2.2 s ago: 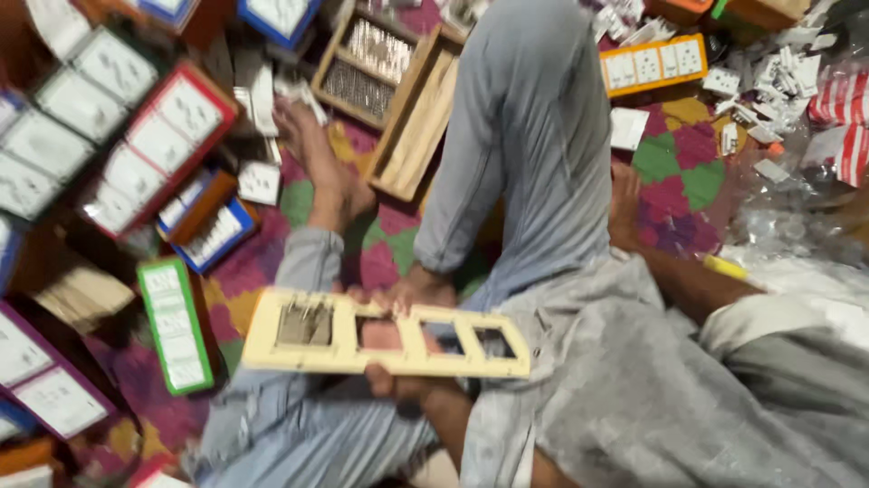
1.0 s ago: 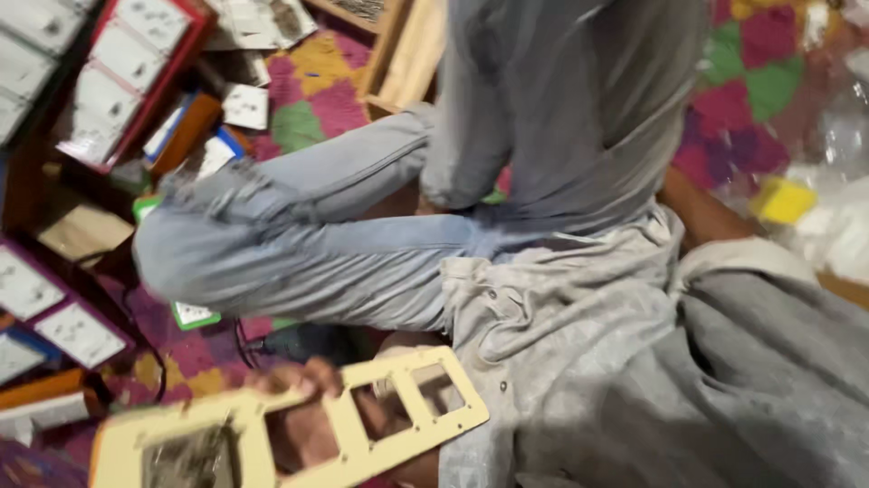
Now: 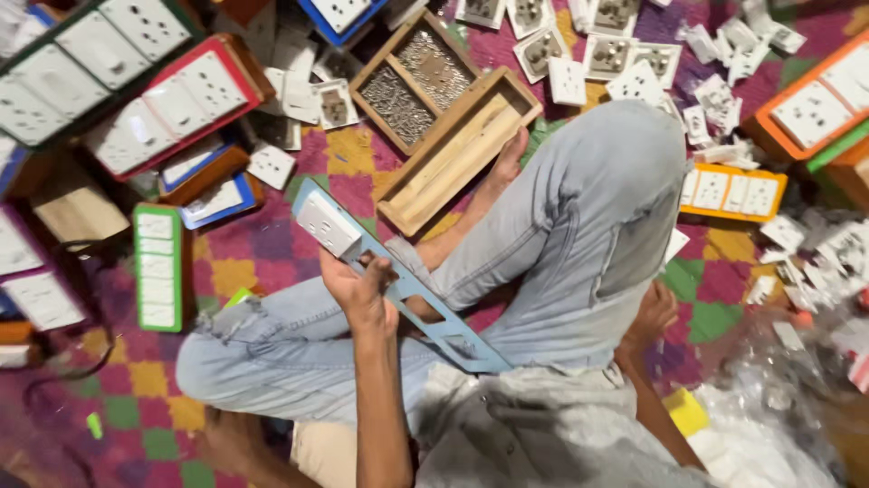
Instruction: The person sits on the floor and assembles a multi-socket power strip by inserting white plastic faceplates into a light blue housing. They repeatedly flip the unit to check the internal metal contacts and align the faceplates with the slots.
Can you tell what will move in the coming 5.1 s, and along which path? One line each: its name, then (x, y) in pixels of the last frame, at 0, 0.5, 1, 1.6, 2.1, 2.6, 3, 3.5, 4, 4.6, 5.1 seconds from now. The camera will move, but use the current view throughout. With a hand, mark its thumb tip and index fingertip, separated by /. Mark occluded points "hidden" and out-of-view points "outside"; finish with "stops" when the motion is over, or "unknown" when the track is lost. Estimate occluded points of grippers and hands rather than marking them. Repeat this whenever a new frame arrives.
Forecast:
light blue faceplate with cream back and fitted socket: (394, 278) (390, 244) (355, 217) (362, 253) (352, 247) (348, 246) (356, 254) (354, 253) (359, 254) (364, 251) (354, 204)
left hand: (391, 251)/(335, 219) (400, 228)/(333, 228) (367, 192)/(331, 174) (406, 220)/(389, 196) (394, 216)/(374, 189) (392, 214)/(372, 185) (395, 216)/(377, 186) (388, 210)/(371, 176) (389, 208)/(371, 169) (430, 234)/(369, 162) (360, 213)/(341, 153)
right hand: (630, 285)/(648, 272) (665, 316)/(681, 274) (440, 118)/(425, 98) (427, 112)/(420, 115) (418, 147)/(410, 144) (406, 172)/(400, 167) (407, 183)/(404, 154) (409, 170)/(404, 152) (416, 166)/(413, 153) (417, 157)/(416, 135) (450, 23)/(451, 19)

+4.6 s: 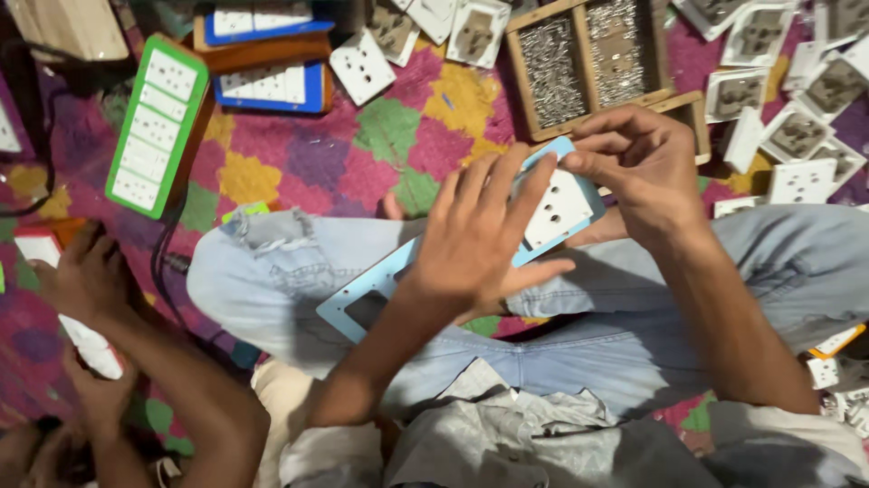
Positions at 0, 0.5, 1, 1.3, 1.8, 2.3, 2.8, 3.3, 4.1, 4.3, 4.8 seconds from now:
light blue faceplate with cream back and fitted socket: (462, 244) (527, 213) (494, 251) (500, 252) (502, 260) (503, 265) (500, 268) stops
left hand: (560, 266)/(546, 155) (550, 241)/(526, 130) (460, 214)/(529, 158) (468, 208)/(529, 156) (467, 193)/(521, 160) (467, 201)/(529, 176) (461, 198)/(502, 172) (455, 196)/(494, 176) stops
right hand: (572, 160)/(582, 132) (725, 21)/(722, 14) (614, 88)/(606, 90) (619, 87)/(622, 80) (574, 153)/(582, 142) (552, 176)/(554, 155) (550, 175)/(551, 155) (548, 187)/(558, 147) (550, 193)/(549, 168) (549, 184)/(567, 162) (548, 184)/(557, 170)

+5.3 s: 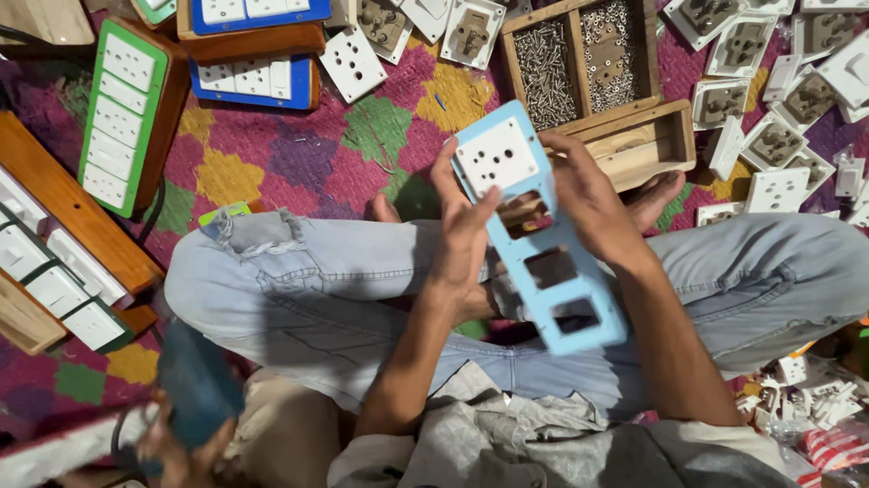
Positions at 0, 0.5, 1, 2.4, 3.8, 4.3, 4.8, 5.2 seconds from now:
light blue faceplate with cream back and fitted socket: (535, 230) (498, 228) (505, 233) (506, 233) (351, 227) (349, 220) (358, 201) (357, 199)
left hand: (495, 190)/(458, 138) (479, 166)/(474, 151) (497, 175)/(471, 133) (512, 183)/(442, 132) (430, 187)/(486, 139) (445, 189)/(502, 151) (461, 188)/(504, 162) (459, 190)/(508, 162)
right hand: (542, 175)/(538, 133) (558, 135)/(552, 126) (560, 102)/(549, 100) (533, 188)/(517, 186) (592, 94)/(589, 94) (605, 67)/(620, 66) (543, 175)/(544, 158) (536, 179)/(530, 163)

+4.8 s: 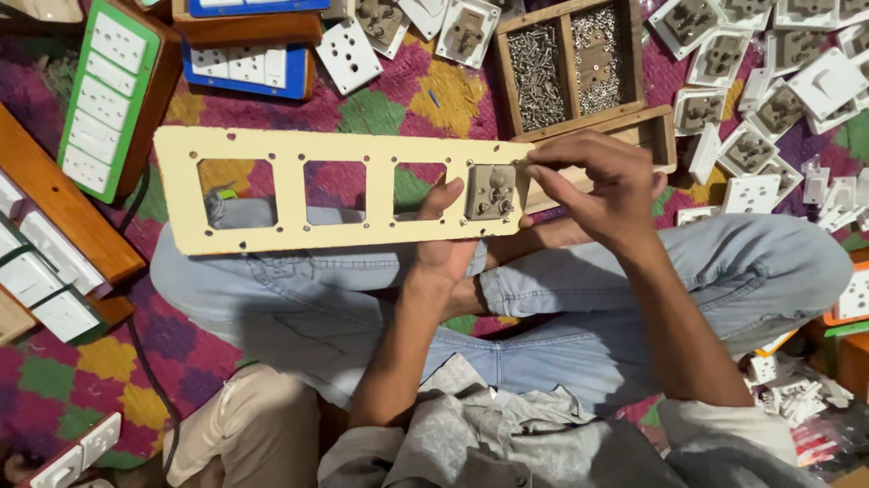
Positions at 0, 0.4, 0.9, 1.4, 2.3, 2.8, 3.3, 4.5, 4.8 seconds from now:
light blue faceplate with cream back and fitted socket: (350, 191) (350, 189) (351, 183) (353, 183) (360, 186) (447, 88) (588, 84) (551, 161) (553, 162)
left hand: (454, 181)/(496, 158) (452, 183)/(500, 158) (441, 181)/(499, 163) (439, 181)/(483, 165) (439, 183)/(484, 163) (444, 161)/(445, 134) (461, 172)/(447, 141) (491, 175)/(480, 163) (501, 177)/(492, 162)
right hand: (534, 170)/(535, 154) (527, 174)/(522, 157) (526, 184)/(540, 161) (534, 185)/(519, 165) (531, 177)/(536, 167) (501, 211)/(490, 165) (524, 185)/(524, 150) (490, 277)/(475, 253) (513, 86)/(521, 70)

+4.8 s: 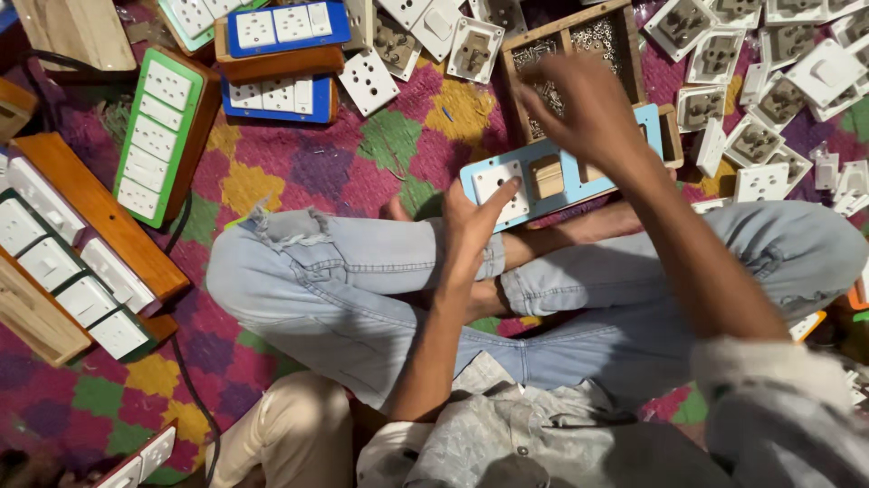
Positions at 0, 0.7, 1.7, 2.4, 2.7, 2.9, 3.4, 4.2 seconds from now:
light blue faceplate with cream back and fitted socket: (563, 165) (564, 167) (567, 155) (562, 159) (566, 144) (570, 147) (585, 179) (587, 181)
white square switch module: (472, 50) (486, 76) (537, 165) (554, 197) (552, 162) (544, 167) (563, 190) (563, 190)
left hand: (515, 183)/(505, 169) (515, 180)/(504, 170) (489, 174)/(487, 166) (511, 182)/(497, 165) (497, 177)/(483, 159) (496, 180)/(483, 164) (523, 195)/(512, 172) (538, 195)/(505, 176)
right hand: (521, 97)/(527, 82) (491, 96)/(520, 101) (568, 194)/(562, 188) (551, 215)/(563, 187) (577, 173)/(577, 159) (561, 183)/(584, 171) (554, 103)/(551, 80) (566, 138)/(572, 128)

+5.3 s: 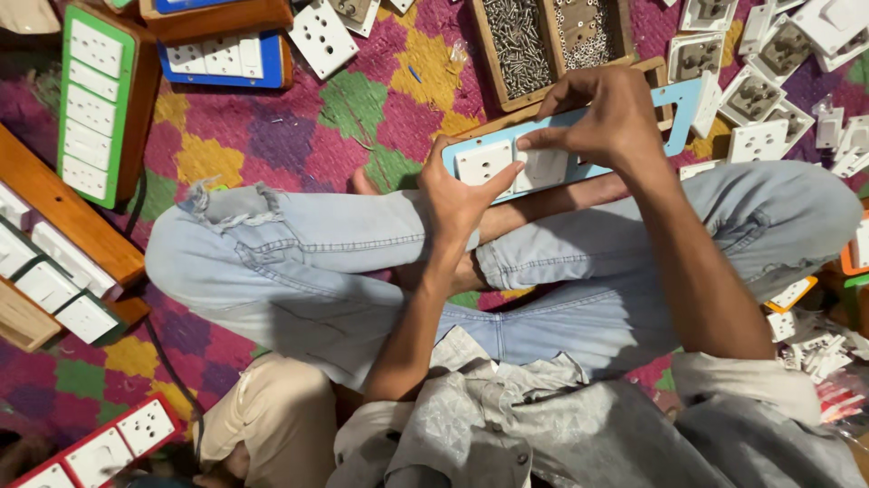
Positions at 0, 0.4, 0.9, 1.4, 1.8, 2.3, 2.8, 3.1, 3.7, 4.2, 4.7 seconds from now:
light blue faceplate with cream back and fitted socket: (570, 144) (561, 136) (614, 138) (498, 83) (387, 40) (417, 59) (432, 57) stops
white square switch module: (542, 163) (529, 154) (554, 157) (492, 106) (422, 93) (440, 107) (450, 108) stops
left hand: (520, 164)/(476, 145) (502, 156)/(463, 133) (524, 199)/(531, 129) (507, 162)/(468, 114) (415, 151)/(449, 107) (430, 165)/(467, 112) (440, 167)/(469, 113) (445, 166)/(469, 113) (441, 162)/(470, 114) (423, 148)/(466, 114) (423, 151)/(460, 119)
right hand: (529, 141)/(549, 114) (551, 107)/(575, 103) (576, 91)/(595, 92) outside (587, 55)/(580, 46) (576, 55)/(584, 40) (570, 46)/(576, 41) (568, 38)/(571, 27) (567, 36)/(563, 28) (533, 102)/(535, 88) (494, 130)/(494, 110)

